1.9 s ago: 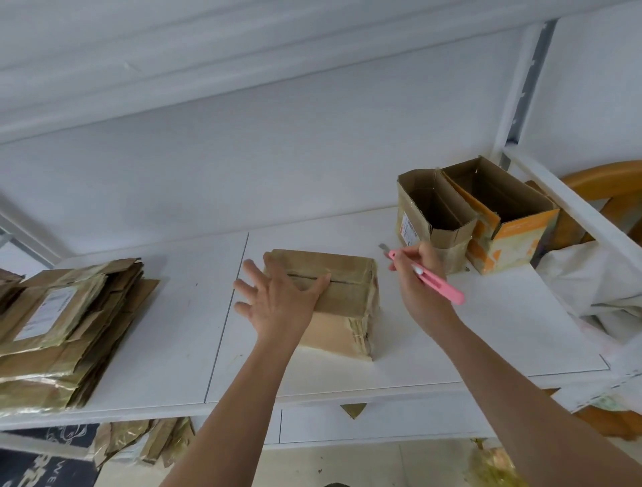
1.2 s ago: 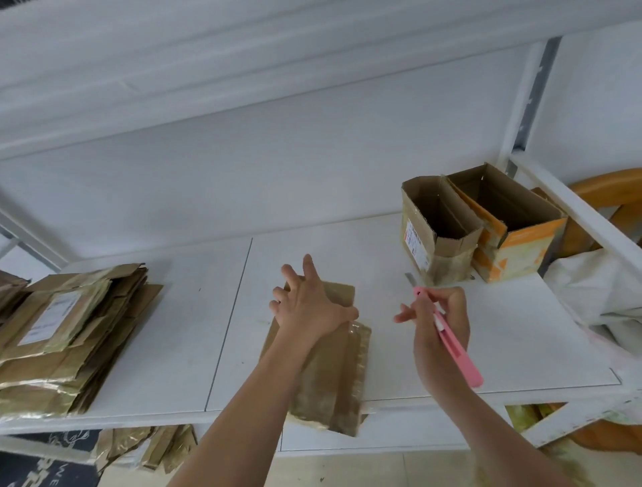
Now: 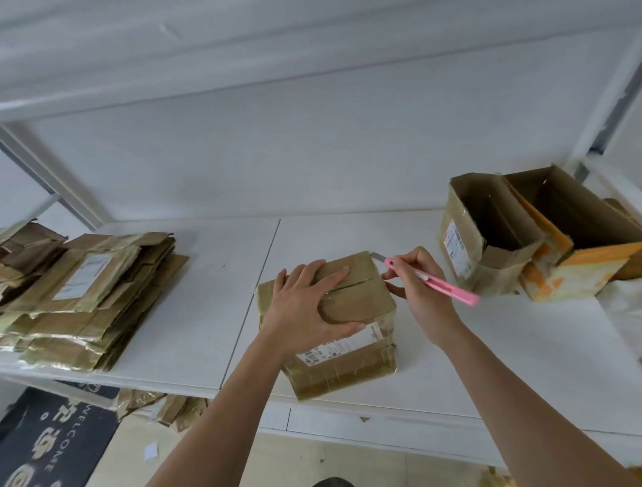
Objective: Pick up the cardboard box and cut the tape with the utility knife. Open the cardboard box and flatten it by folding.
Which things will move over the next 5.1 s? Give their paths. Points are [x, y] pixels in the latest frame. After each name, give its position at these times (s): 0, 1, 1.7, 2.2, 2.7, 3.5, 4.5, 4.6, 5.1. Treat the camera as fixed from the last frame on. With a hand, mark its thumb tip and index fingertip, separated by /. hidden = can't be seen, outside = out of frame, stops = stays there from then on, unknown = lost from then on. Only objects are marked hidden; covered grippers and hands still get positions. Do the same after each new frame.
brown cardboard box with handwriting: [329, 321] [330, 322] [342, 311] [331, 292] [346, 288] [345, 288] [348, 283] [350, 277] [333, 280]
pink utility knife: [428, 279] [460, 321] [472, 347] [459, 338] stops
left hand: [363, 322]/[347, 264] [359, 331]/[351, 271] [342, 271]/[320, 235] [321, 272]/[313, 255] [340, 272]/[327, 245] [325, 281]/[324, 254] [324, 275]/[303, 240] [328, 272]/[309, 238] [335, 284]/[295, 247]
right hand: [391, 263]/[396, 270] [413, 303]/[418, 312] [476, 351]/[472, 317] [358, 278]/[379, 241] [343, 272]/[379, 223] [367, 276]/[374, 227] [369, 275]/[377, 249] [351, 288]/[355, 273] [356, 293]/[358, 240]

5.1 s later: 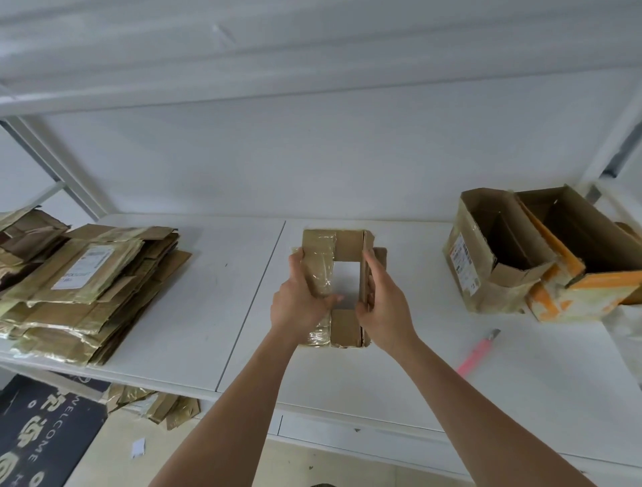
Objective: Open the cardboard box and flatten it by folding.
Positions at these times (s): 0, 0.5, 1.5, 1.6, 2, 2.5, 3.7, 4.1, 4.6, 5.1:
brown cardboard box with handwriting: [339, 288] [343, 288] [341, 288] [342, 288] [332, 292] [377, 303] [344, 322] [347, 323] [337, 299] [200, 266]
left hand: [340, 292]/[302, 252] [317, 302]/[313, 252] [343, 312]/[306, 262] [340, 313]/[307, 263] [315, 313]/[321, 297] [310, 296]/[346, 266] [298, 352]/[304, 329] [306, 345]/[305, 340] [264, 306]/[262, 296] [124, 313]/[104, 320]
right hand: [361, 302]/[367, 250] [362, 308]/[380, 252] [360, 317]/[370, 280] [359, 318]/[369, 280] [361, 317]/[367, 279] [380, 283]/[409, 238] [387, 361]/[367, 344] [357, 353]/[362, 321] [348, 342]/[361, 303] [191, 291]/[214, 253]

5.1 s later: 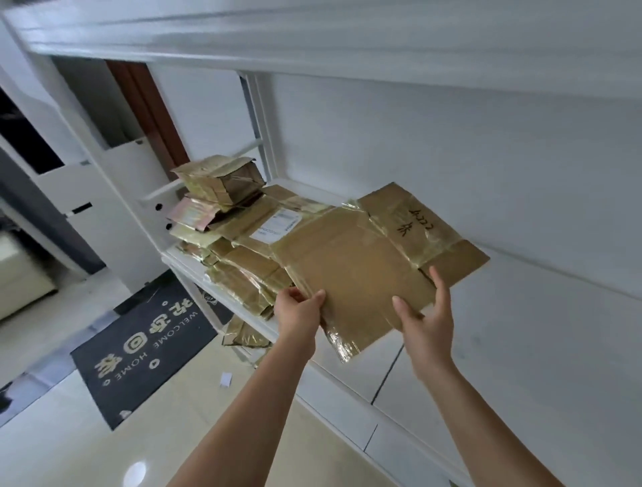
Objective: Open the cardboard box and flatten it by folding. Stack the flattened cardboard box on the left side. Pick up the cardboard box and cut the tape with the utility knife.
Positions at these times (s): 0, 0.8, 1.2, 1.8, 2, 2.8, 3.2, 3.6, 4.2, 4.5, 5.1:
brown cardboard box with handwriting: [376, 263] [292, 245] [294, 241] [278, 216] stops
narrow taped brown cardboard box: outside outside outside outside outside outside [563, 370] [578, 378] [588, 382] [590, 386] [583, 379]
left hand: [322, 290]/[305, 290] [266, 260]/[268, 241] [268, 252]/[268, 235] [428, 273]/[420, 265] [552, 330]/[535, 314] outside outside outside/[641, 366] outside/[595, 326] outside/[600, 326] [625, 375]/[596, 325]
right hand: [397, 298]/[431, 266] [303, 247]/[307, 237] [306, 249]/[308, 230] [477, 313]/[485, 294] [608, 382]/[621, 362] outside outside outside outside outside outside

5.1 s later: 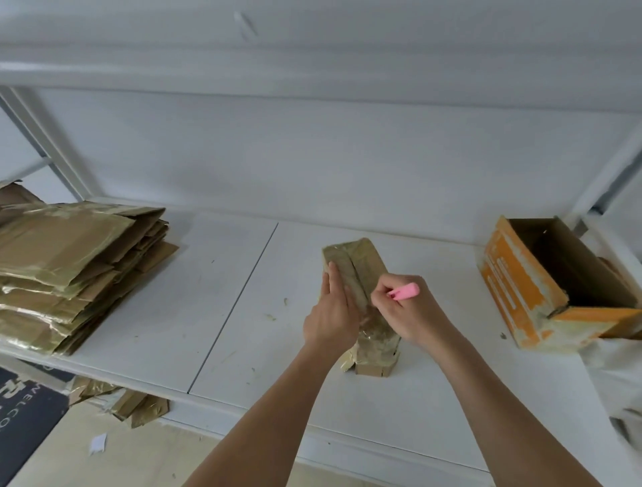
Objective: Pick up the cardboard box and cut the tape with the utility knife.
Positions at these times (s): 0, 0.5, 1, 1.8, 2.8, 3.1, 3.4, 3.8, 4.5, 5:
narrow taped brown cardboard box: [363, 304] [369, 308] [363, 312] [360, 312] [359, 312] [358, 313] [357, 314] [354, 311] [353, 315] [355, 317]
pink utility knife: [401, 293] [481, 359] [474, 326] [475, 333] [508, 360] [479, 342] [480, 361] [474, 384] [470, 350] [484, 366]
left hand: [345, 291]/[330, 261] [351, 274]/[335, 257] [350, 285]/[321, 263] [402, 317]/[378, 259] [407, 320]/[379, 257] [406, 323]/[377, 258] [404, 326]/[377, 258] [400, 319]/[371, 256] [397, 327]/[367, 258] [399, 333]/[372, 262]
right hand: [378, 293]/[382, 307] [452, 328]/[446, 329] [460, 302]/[455, 294] [453, 313]/[448, 309] [475, 333]/[472, 338] [455, 318]/[453, 325] [450, 336]/[448, 344] [446, 364]/[442, 375] [440, 328]/[444, 340] [450, 346]/[455, 360]

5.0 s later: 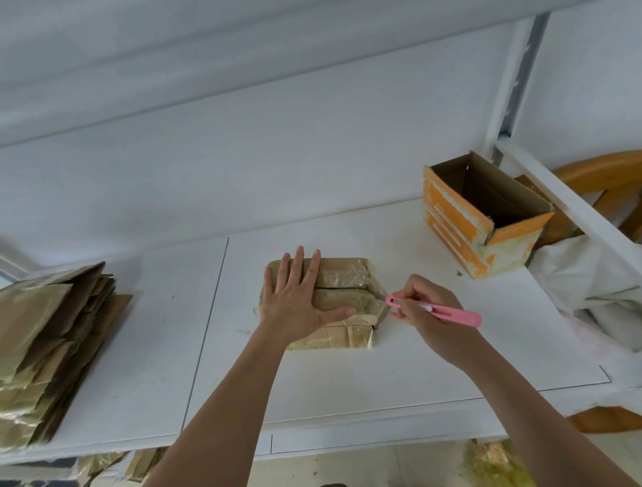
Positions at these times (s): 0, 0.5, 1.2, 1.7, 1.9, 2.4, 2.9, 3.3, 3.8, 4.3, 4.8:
narrow taped brown cardboard box: [324, 303] [326, 308] [320, 289] [317, 289] [319, 303] [313, 303] stops
pink utility knife: [431, 309] [435, 314] [404, 294] [408, 288] [406, 287] [398, 281] [403, 287] [417, 300] [407, 302] [420, 311] [417, 313]
left hand: [353, 306]/[314, 248] [319, 270]/[293, 274] [311, 279]/[310, 254] [332, 270]/[324, 244] [330, 279]/[315, 250] [325, 283]/[307, 256] [322, 283]/[307, 254] [323, 286]/[309, 257] [343, 310]/[327, 294] [345, 313]/[314, 292] [342, 308]/[312, 284]
right hand: [400, 301]/[406, 313] [411, 297]/[408, 298] [384, 274]/[381, 274] [385, 272]/[382, 273] [381, 271]/[380, 273] [372, 268]/[372, 272] [375, 280]/[374, 287] [385, 298]/[385, 306] [376, 287]/[378, 295] [392, 303]/[393, 311] [387, 300]/[390, 310]

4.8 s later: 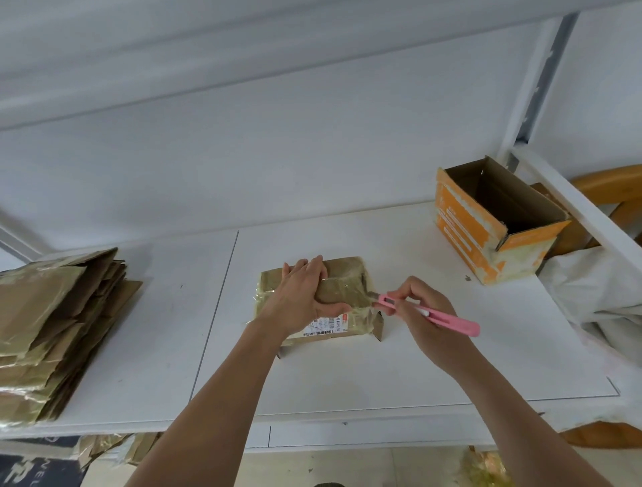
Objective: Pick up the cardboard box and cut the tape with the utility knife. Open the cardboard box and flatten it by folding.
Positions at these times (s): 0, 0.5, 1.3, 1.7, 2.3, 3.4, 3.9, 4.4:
pink utility knife: [426, 313] [418, 315] [400, 300] [376, 288] [373, 313] [379, 319] [381, 326] [423, 328]
left hand: [350, 304]/[321, 280] [351, 307]/[321, 283] [297, 313]/[327, 278] [300, 311]/[323, 280] [300, 320]/[319, 298] [297, 316]/[320, 301] [297, 317]/[320, 301] [318, 300]/[288, 264]
right hand: [396, 299]/[399, 309] [391, 300]/[393, 309] [375, 278]/[376, 284] [342, 280]/[349, 290] [343, 310]/[346, 317] [348, 315]/[347, 322] [350, 321]/[349, 329] [432, 335]/[420, 315]

